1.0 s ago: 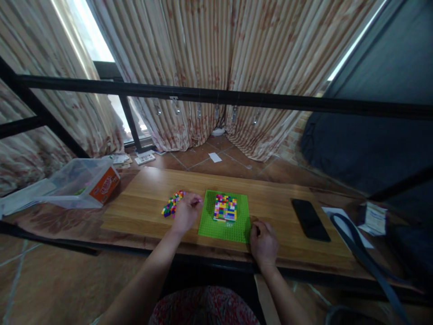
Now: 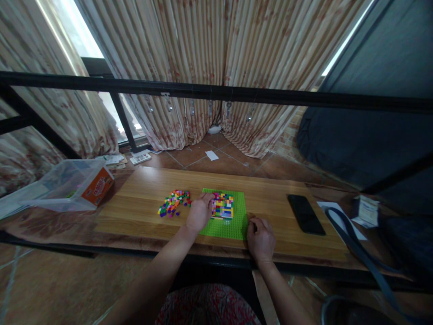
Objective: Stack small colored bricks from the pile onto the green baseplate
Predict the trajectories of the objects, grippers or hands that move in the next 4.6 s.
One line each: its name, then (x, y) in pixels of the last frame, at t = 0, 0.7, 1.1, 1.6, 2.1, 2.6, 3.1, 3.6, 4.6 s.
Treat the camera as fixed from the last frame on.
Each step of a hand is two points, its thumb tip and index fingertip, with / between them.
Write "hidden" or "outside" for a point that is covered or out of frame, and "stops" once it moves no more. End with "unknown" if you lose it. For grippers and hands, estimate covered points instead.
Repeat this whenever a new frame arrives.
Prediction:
small purple brick: (185, 203) (185, 203) (185, 203) (185, 203) (185, 203) (191, 203) (197, 203) (213, 202) (212, 199)
left hand: (210, 202)/(216, 199) (209, 201)/(212, 192) (211, 200)/(212, 194) (211, 200)/(211, 196) (175, 207)/(178, 203) (184, 205)/(187, 206) (195, 205)/(200, 205) (210, 205)/(215, 204) (211, 201)/(214, 202)

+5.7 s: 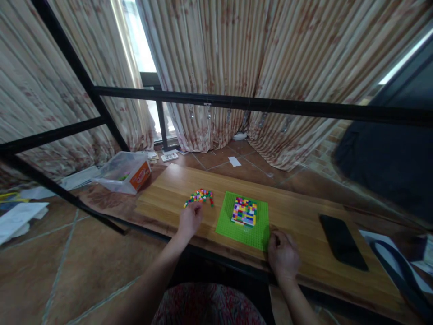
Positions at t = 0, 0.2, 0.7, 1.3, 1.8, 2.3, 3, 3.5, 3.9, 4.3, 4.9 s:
small purple brick: (201, 210) (200, 211) (216, 209) (236, 206) (236, 206) (236, 206) (236, 208) hidden hidden hidden hidden
left hand: (201, 209)/(206, 208) (197, 213)/(203, 209) (204, 210)/(208, 212) (235, 208)/(238, 207) (235, 209)/(236, 208) (235, 209)/(235, 210) (235, 209)/(236, 212) (199, 217)/(202, 217) (185, 213)/(187, 210) (187, 210)/(190, 209) (213, 211)/(216, 209)

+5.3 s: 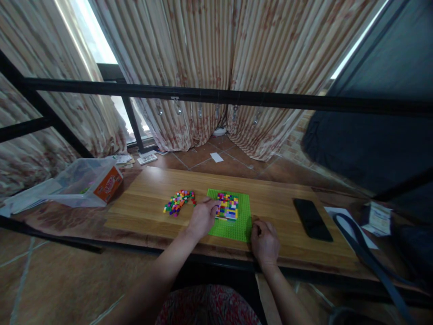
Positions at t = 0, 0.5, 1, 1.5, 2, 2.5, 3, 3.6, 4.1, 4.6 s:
left hand: (216, 206)/(223, 207) (217, 207)/(221, 208) (219, 206)/(221, 207) (219, 206)/(222, 207) (217, 208)/(218, 204) (218, 203)/(219, 204) (218, 203)/(219, 204) (209, 207)/(211, 207) (164, 222)/(168, 219) (172, 215)/(174, 214)

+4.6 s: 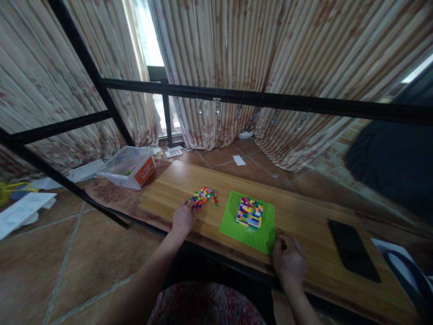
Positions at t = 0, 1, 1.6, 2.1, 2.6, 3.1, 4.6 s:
small purple brick: (194, 207) (240, 211) (241, 210) (241, 209) (241, 209) (242, 210) hidden
left hand: (194, 208)/(196, 208) (237, 211)/(241, 211) (239, 211)/(242, 210) (240, 211)/(241, 211) (239, 211)/(241, 212) (240, 211)/(242, 211) (198, 209)/(200, 207)

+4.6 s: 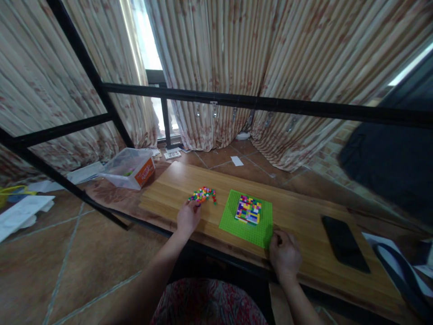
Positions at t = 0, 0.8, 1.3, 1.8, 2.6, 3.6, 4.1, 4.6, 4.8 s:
small purple brick: (198, 205) (221, 208) (241, 209) (243, 208) (243, 210) hidden hidden hidden hidden
left hand: (197, 208)/(199, 206) (219, 210)/(221, 210) (238, 209)/(243, 207) (241, 209)/(246, 209) (240, 210)/(241, 205) (184, 207)/(184, 203) (181, 188)/(183, 186) stops
right hand: (277, 236)/(274, 233) (277, 235)/(273, 233) (277, 235)/(272, 233) (278, 235)/(272, 233) (277, 235)/(273, 233) (275, 233)/(273, 232) (264, 234)/(263, 229) (207, 201)/(203, 198) (207, 201)/(204, 199)

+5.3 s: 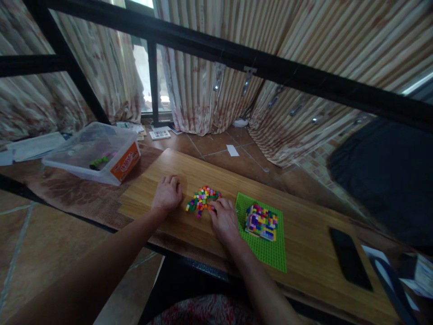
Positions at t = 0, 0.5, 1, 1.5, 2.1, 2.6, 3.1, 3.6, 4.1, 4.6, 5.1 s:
small orange brick: hidden (210, 209) (216, 211) (220, 215) (210, 206) (206, 202) (216, 207) (261, 230) (259, 217) (263, 223) (263, 220)
right hand: (211, 210)/(208, 205) (212, 210)/(207, 209) (215, 212)/(213, 208) (220, 213)/(216, 214) (212, 210)/(207, 206) (208, 205)/(201, 201) (217, 213)/(212, 206) (262, 232)/(257, 230) (261, 219)/(257, 217) (267, 224)/(261, 221) (263, 222)/(259, 219)

